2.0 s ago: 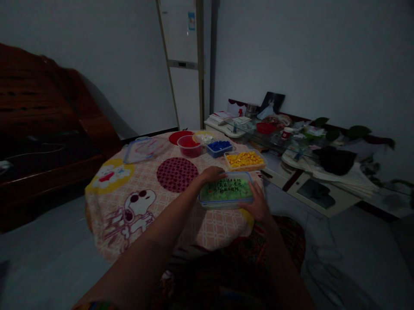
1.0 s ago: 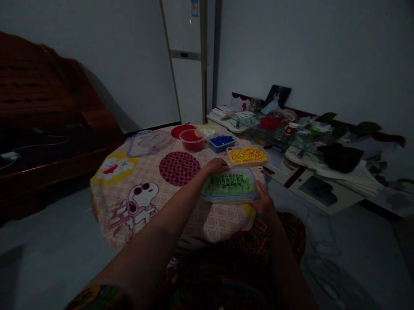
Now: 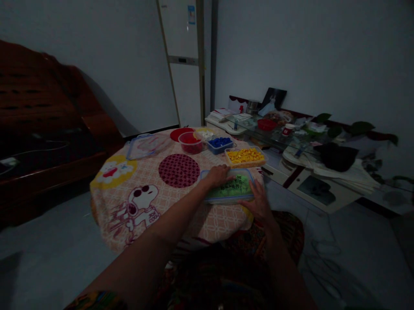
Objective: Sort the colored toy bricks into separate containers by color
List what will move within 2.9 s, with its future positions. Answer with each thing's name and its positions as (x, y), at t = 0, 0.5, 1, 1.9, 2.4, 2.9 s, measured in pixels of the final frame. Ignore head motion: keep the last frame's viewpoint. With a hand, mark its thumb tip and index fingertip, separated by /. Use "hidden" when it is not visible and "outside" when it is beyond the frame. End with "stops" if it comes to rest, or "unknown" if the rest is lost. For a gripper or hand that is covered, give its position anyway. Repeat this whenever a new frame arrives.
left hand: (235, 177)/(230, 171) (237, 180)/(232, 169) (237, 181)/(233, 170) (214, 174)/(214, 166) (213, 168)/(215, 164) (229, 174)/(228, 170)
right hand: (238, 200)/(248, 181) (237, 199)/(246, 181) (235, 199)/(249, 178) (238, 198)/(248, 179) (239, 197)/(248, 178) (232, 200)/(238, 182)

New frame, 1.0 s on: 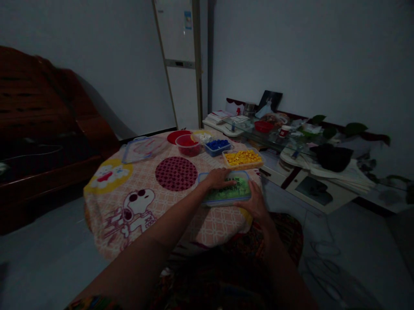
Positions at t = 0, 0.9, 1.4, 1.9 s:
left hand: (235, 183)/(231, 172) (212, 177)/(212, 169) (211, 170)/(212, 166) (227, 176)/(226, 173)
right hand: (233, 201)/(247, 180) (236, 201)/(246, 181) (237, 200)/(246, 180) (230, 203)/(236, 184)

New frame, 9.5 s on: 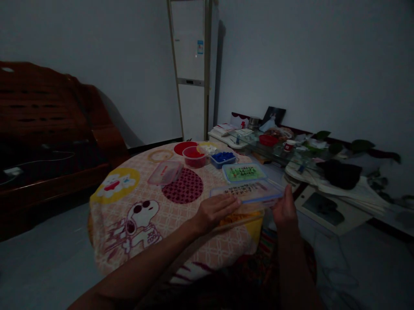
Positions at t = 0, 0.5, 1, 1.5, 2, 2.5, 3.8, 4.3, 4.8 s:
box of yellow bricks: (238, 216) (238, 216) (238, 216) (234, 210) (230, 211) (228, 211) (219, 209) stops
clear blue-rimmed lid with black writing: (246, 194) (236, 201) (236, 204) (233, 205) (230, 206) (228, 207) (218, 206) stops
left hand: (229, 211)/(241, 204) (224, 226)/(234, 216) (225, 230)/(233, 221) (223, 220)/(226, 206) (212, 197)/(209, 188) (209, 194)/(206, 187) (198, 198)/(197, 189) (216, 203)/(215, 189) (226, 215)/(223, 187)
right hand: (284, 184)/(270, 184) (261, 195)/(259, 192) (261, 195)/(261, 195) (259, 195)/(259, 201) (258, 199)/(258, 203) (253, 198)/(253, 196) (244, 197)/(240, 189) (244, 197)/(239, 191) (244, 196)/(242, 193)

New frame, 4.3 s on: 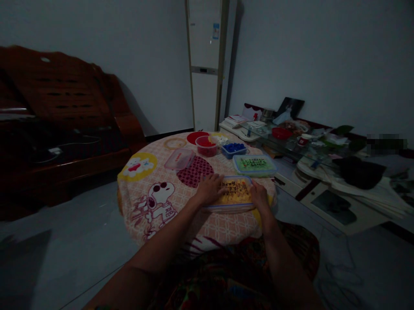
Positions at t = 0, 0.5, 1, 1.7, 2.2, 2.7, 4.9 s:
box of yellow bricks: (230, 195) (229, 195) (228, 194) (229, 194) (227, 195) (227, 195) (257, 188)
clear blue-rimmed lid with black writing: (230, 191) (229, 192) (228, 191) (229, 190) (227, 192) (227, 191) (257, 186)
left hand: (225, 189)/(225, 177) (234, 200)/(233, 176) (235, 198)/(233, 175) (234, 194)/(233, 175) (216, 184)/(214, 176) (213, 184)/(210, 172) unknown
right hand: (252, 186)/(247, 181) (253, 185)/(250, 183) (238, 207)/(246, 184) (238, 207)/(246, 184) (240, 202)/(250, 184) (241, 200)/(252, 184) (246, 178)/(244, 174)

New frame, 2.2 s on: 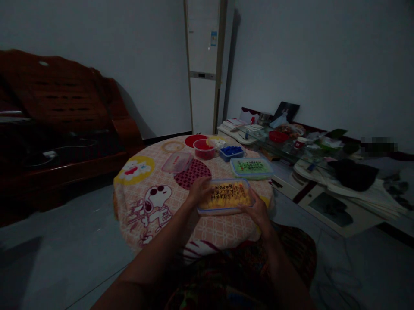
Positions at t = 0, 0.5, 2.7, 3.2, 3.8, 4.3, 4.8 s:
box of yellow bricks: (224, 198) (225, 198) (255, 190) stops
clear blue-rimmed lid with black writing: (224, 195) (225, 194) (255, 188) stops
box of blue bricks: (231, 152) (231, 152) hidden hidden (227, 146) (202, 175) (201, 180)
right hand: (238, 205)/(248, 187) (239, 203)/(250, 187) (244, 181)/(242, 177) stops

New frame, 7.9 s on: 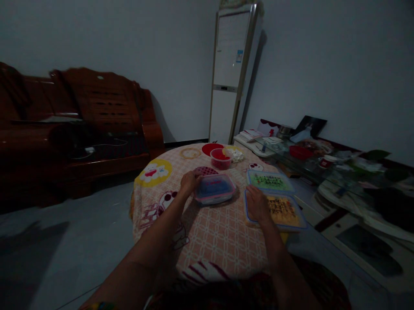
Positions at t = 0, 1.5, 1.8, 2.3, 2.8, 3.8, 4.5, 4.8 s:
left hand: (201, 177)/(202, 176) (199, 180)/(199, 177) (199, 180)/(198, 177) (200, 180)/(198, 177) (201, 181)/(202, 178) (217, 181)/(218, 178) (217, 181)/(217, 182) (217, 181)/(221, 180)
right hand: (248, 194)/(244, 188) (232, 186)/(229, 185) (231, 186)/(229, 186) unknown

